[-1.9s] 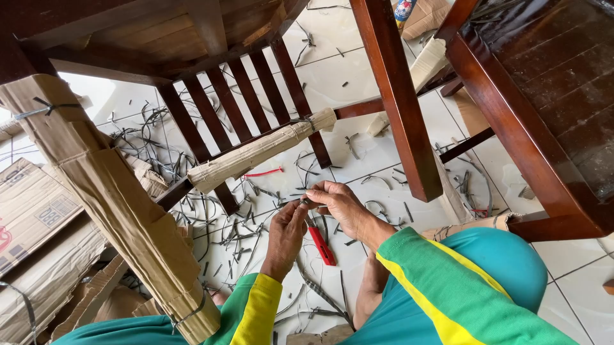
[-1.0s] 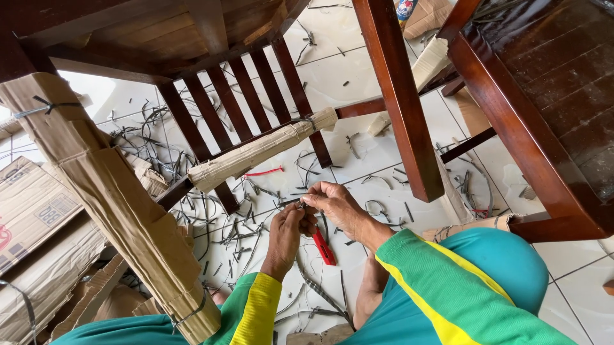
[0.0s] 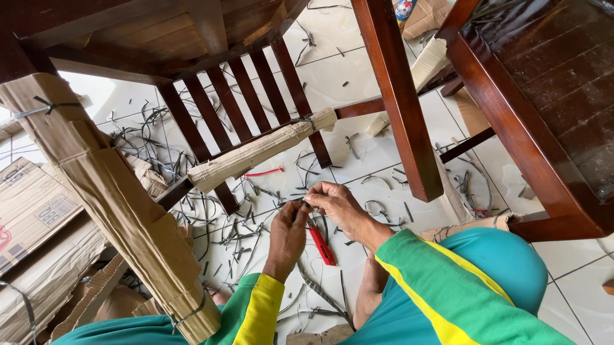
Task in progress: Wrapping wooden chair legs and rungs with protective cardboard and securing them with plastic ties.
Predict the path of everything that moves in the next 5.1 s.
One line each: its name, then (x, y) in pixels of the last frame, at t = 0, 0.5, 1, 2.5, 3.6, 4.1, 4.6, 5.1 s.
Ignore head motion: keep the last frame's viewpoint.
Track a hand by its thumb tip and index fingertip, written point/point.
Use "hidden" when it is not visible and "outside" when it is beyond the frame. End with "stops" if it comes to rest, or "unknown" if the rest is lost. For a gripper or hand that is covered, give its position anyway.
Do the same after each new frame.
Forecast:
left hand: (303, 207)/(312, 211) (305, 203)/(312, 208) (301, 205)/(309, 209) (281, 210)/(299, 209) (277, 204)/(277, 200) (302, 202)/(306, 208) (304, 211)/(310, 219) (297, 207)/(312, 212)
right hand: (304, 197)/(306, 198) (306, 197)/(308, 199) (312, 187)/(309, 193) (316, 181)/(315, 185) (316, 182)/(315, 185) (308, 181)/(306, 191) (302, 196)/(309, 203) (307, 180)/(309, 189)

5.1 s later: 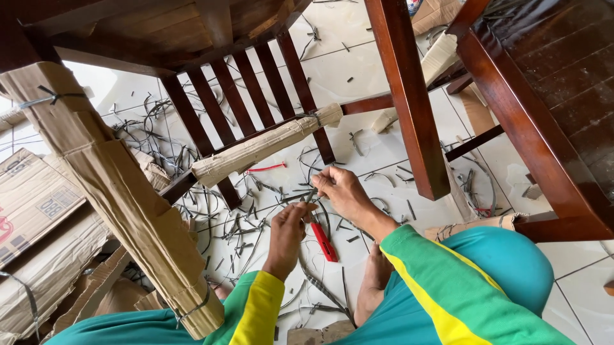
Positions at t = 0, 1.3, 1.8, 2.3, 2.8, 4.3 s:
thin dark plastic tie strip: (305, 196) (274, 188) (261, 122) (244, 118) (248, 135) (218, 142)
left hand: (301, 203)/(316, 209) (252, 188)/(261, 189) (236, 176)/(235, 167) (228, 169)/(225, 168) (244, 167)/(241, 161) (218, 165)/(216, 161)
right hand: (312, 176)/(314, 185) (283, 159)/(282, 170) (268, 136)/(273, 137) (271, 138)/(276, 143) (259, 147)/(264, 148) (243, 133)/(248, 142)

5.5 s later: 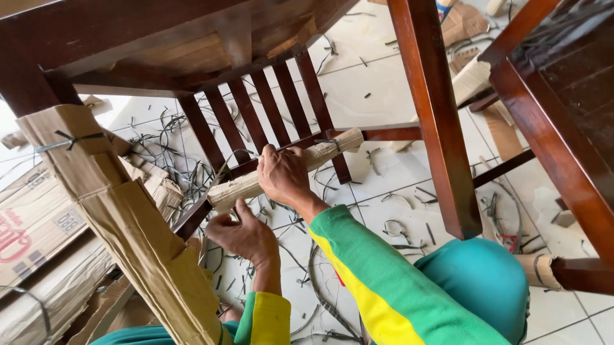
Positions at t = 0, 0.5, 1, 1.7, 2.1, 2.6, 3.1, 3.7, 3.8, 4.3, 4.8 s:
thin dark plastic tie strip: (233, 155) (232, 151) (236, 151) (241, 152) (243, 153) (244, 153) (251, 160) hidden hidden hidden (298, 156)
left hand: (238, 198)/(224, 215) (242, 193)/(243, 177) (252, 186)/(253, 182) (237, 189)/(238, 168) (246, 192)/(242, 185) (245, 197)/(237, 169) (266, 209)/(265, 205) (229, 212)/(228, 201) (234, 209)/(231, 199) (232, 203)/(233, 198) (277, 198)/(259, 176)
right hand: (262, 161)/(265, 165) (261, 159)/(266, 161) (263, 160)/(268, 162) (264, 164)/(267, 163) (264, 166)/(268, 164) (264, 167)/(267, 163) (266, 163)/(269, 166) (237, 192)/(234, 184) (237, 193)/(228, 182) (239, 195)/(239, 198) (299, 169)/(300, 166)

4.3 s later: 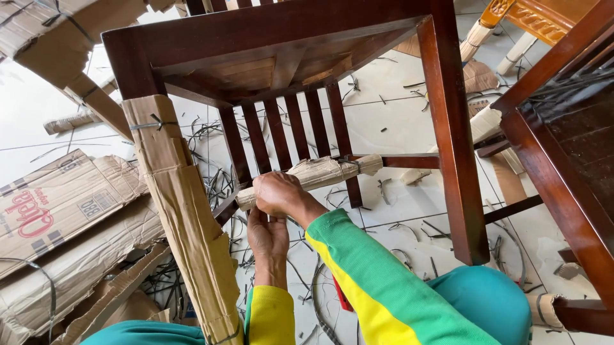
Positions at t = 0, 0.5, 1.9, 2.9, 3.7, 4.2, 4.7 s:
thin dark plastic tie strip: hidden (325, 169) (310, 178) (310, 179) (308, 189) (306, 191) (309, 179)
left hand: (254, 206)/(256, 202) (301, 204)/(290, 182) (299, 193)/(307, 150) (298, 195)/(297, 176) (295, 201)/(296, 186) (298, 199)/(295, 190) (312, 196)/(310, 179)
right hand: (263, 199)/(263, 202) (324, 181)/(325, 179) (315, 188)/(317, 187) (343, 178)/(344, 178) (314, 208)/(316, 200) (308, 209)/(299, 215) (319, 182)/(311, 185)

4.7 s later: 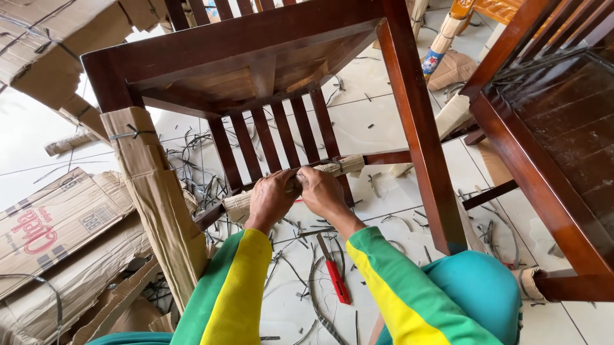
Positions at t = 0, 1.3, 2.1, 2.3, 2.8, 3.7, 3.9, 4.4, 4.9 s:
left hand: (299, 192)/(297, 177) (293, 172)/(294, 174) (294, 181)/(299, 176) (293, 181)/(297, 175) (291, 179)/(295, 173) (286, 178)/(291, 175) (280, 174)/(281, 176) (288, 167)/(289, 172) (287, 164)/(290, 169)
right hand: (303, 179)/(297, 182) (309, 187)/(307, 187) (300, 175)/(302, 176) (301, 176)/(300, 176) (305, 182)/(303, 183) (301, 179)/(304, 182) (302, 196)/(300, 201) (297, 184)/(289, 193) (304, 190)/(298, 194)

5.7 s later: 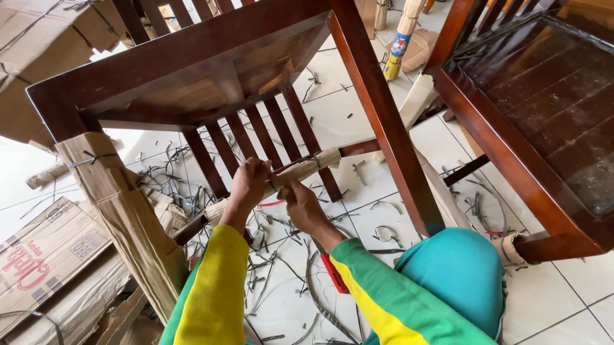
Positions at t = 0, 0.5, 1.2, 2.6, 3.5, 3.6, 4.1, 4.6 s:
left hand: (271, 164)/(269, 169) (280, 182)/(283, 178) (274, 176)/(276, 174) (272, 195)/(271, 189) (247, 191)/(249, 191) (253, 205)/(244, 198) (333, 333)/(332, 323) (321, 336)/(318, 325)
right hand: (284, 189)/(278, 194) (285, 174)/(287, 178) (286, 181)/(286, 181) (272, 183)/(273, 189) (290, 193)/(294, 198) (284, 204)/(287, 210) (302, 285)/(297, 280) (283, 290)/(264, 287)

